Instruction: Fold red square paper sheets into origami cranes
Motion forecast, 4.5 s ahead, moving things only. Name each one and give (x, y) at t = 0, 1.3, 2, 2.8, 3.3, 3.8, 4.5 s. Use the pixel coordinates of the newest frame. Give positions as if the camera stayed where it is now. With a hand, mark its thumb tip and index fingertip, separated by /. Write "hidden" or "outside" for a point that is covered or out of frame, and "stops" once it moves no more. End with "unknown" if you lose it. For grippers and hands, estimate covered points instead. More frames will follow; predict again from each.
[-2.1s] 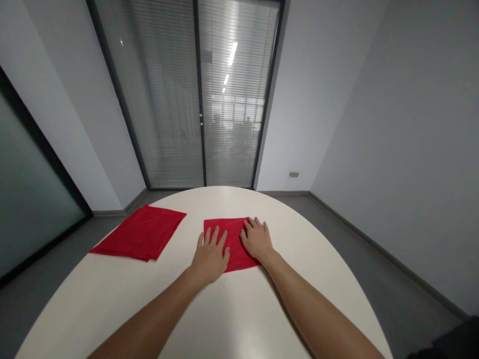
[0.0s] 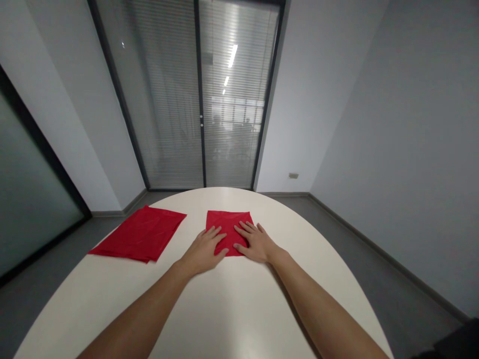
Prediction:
left hand: (226, 249)/(226, 234) (221, 249)/(221, 237) (222, 253)/(223, 239) (221, 255)/(224, 239) (220, 251)/(222, 241) (216, 250)/(221, 245) (213, 237)/(209, 228)
right hand: (234, 246)/(235, 226) (242, 249)/(238, 234) (241, 255)/(236, 236) (241, 257)/(236, 239) (242, 256)/(237, 238) (246, 243)/(242, 240) (251, 227)/(252, 235)

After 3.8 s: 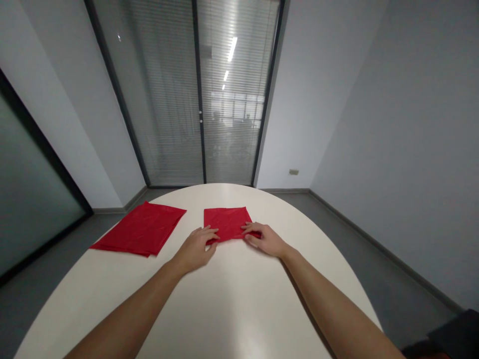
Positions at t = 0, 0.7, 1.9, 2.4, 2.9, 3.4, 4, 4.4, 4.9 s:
red square paper sheet: (228, 223) (231, 225) (228, 229) (230, 232) (229, 232) (228, 231) (228, 230) (230, 235) (229, 234)
left hand: (216, 243)/(221, 238) (212, 230)/(209, 222) (224, 241)/(227, 224) (225, 245)/(227, 230) (226, 244)/(227, 230) (226, 242)/(224, 229) (224, 241)/(223, 227) stops
right hand: (245, 237)/(241, 234) (250, 221)/(251, 229) (249, 225)/(248, 210) (226, 247)/(229, 227) (231, 247)/(227, 227) (231, 248)/(226, 230) (232, 243)/(226, 230) (232, 244)/(231, 225) (239, 237)/(237, 222)

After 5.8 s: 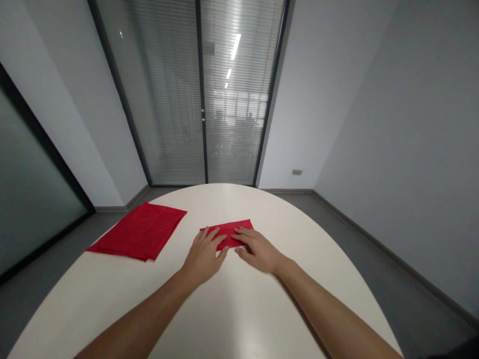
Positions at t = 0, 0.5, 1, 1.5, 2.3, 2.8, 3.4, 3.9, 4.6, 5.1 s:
red square paper sheet: (228, 235) (230, 232) (234, 233) (238, 241) (234, 242) (231, 237) (224, 232) (223, 230) (223, 231) (224, 234)
left hand: (226, 246)/(226, 236) (224, 243)/(227, 241) (213, 227)/(213, 226) (231, 256)/(236, 236) (229, 252)/(236, 245) (227, 251)/(233, 242) (222, 246)/(228, 239) (221, 242)/(224, 243) (223, 245)/(234, 241) (228, 249)/(235, 244)
right hand: (237, 250)/(231, 236) (247, 235)/(241, 234) (257, 217)/(254, 217) (255, 222)/(254, 217) (243, 239)/(239, 226) (243, 239)/(239, 231) (237, 251)/(233, 239) (243, 234)/(240, 223) (229, 258)/(226, 235) (233, 250)/(233, 232)

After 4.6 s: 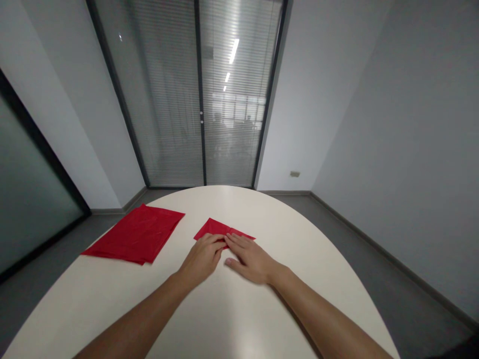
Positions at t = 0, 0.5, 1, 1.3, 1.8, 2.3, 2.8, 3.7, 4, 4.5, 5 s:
red square paper sheet: (221, 233) (222, 236) (223, 236) (223, 236) (224, 235) (230, 234) (231, 233) (234, 235) (230, 237) (228, 241) (227, 241)
left hand: (221, 248)/(232, 243) (226, 252)/(232, 246) (223, 246)/(226, 249) (226, 247)/(227, 246) (220, 240)/(222, 242) (215, 234)/(218, 232) (214, 234)/(218, 232) (213, 242)/(225, 231) (216, 243)/(226, 239) (218, 246)/(219, 233) (217, 246)/(218, 234)
right hand: (227, 260)/(224, 238) (231, 253)/(231, 234) (235, 248)/(228, 240) (235, 244)/(228, 242) (237, 240)/(233, 241) (245, 228)/(243, 230) (242, 233)/(239, 226) (247, 227)/(245, 217) (234, 250)/(229, 230) (235, 260)/(225, 248) (236, 260)/(229, 243)

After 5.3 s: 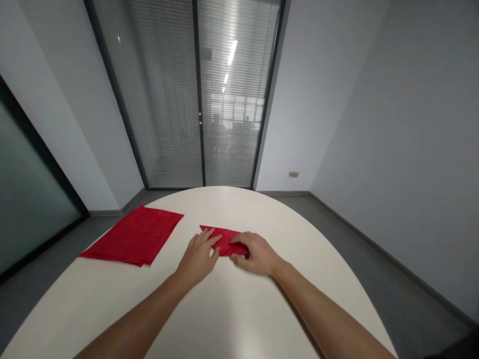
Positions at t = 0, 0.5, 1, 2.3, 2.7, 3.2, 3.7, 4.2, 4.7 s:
left hand: (216, 247)/(221, 235) (220, 247)/(222, 238) (220, 248)/(223, 238) (223, 253)/(220, 234) (223, 256)/(224, 236) (216, 249)/(226, 246) (223, 250)/(224, 240) (225, 255)/(229, 242) (223, 252)/(229, 242)
right hand: (234, 257)/(230, 245) (241, 238)/(238, 227) (235, 247)/(225, 239) (239, 246)/(241, 227) (241, 247)/(234, 231) (242, 249)/(231, 242) (236, 251)/(226, 250) (234, 249)/(228, 245) (234, 247)/(230, 247)

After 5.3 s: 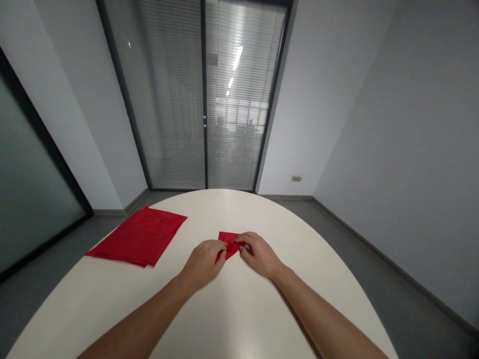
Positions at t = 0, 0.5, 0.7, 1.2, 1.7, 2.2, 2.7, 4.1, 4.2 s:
left hand: (222, 251)/(228, 253) (223, 253)/(227, 250) (219, 248)/(225, 247) (217, 241)/(217, 232) (215, 243)/(218, 238) (216, 245)/(224, 240) (225, 258)/(233, 245) (230, 265)/(234, 246) (229, 266)/(234, 245)
right hand: (243, 248)/(234, 244) (238, 245)/(235, 246) (240, 244)/(236, 239) (242, 249)/(239, 227) (243, 252)/(228, 242) (238, 263)/(223, 254) (239, 260)/(229, 248) (234, 266)/(231, 240) (234, 267)/(231, 240)

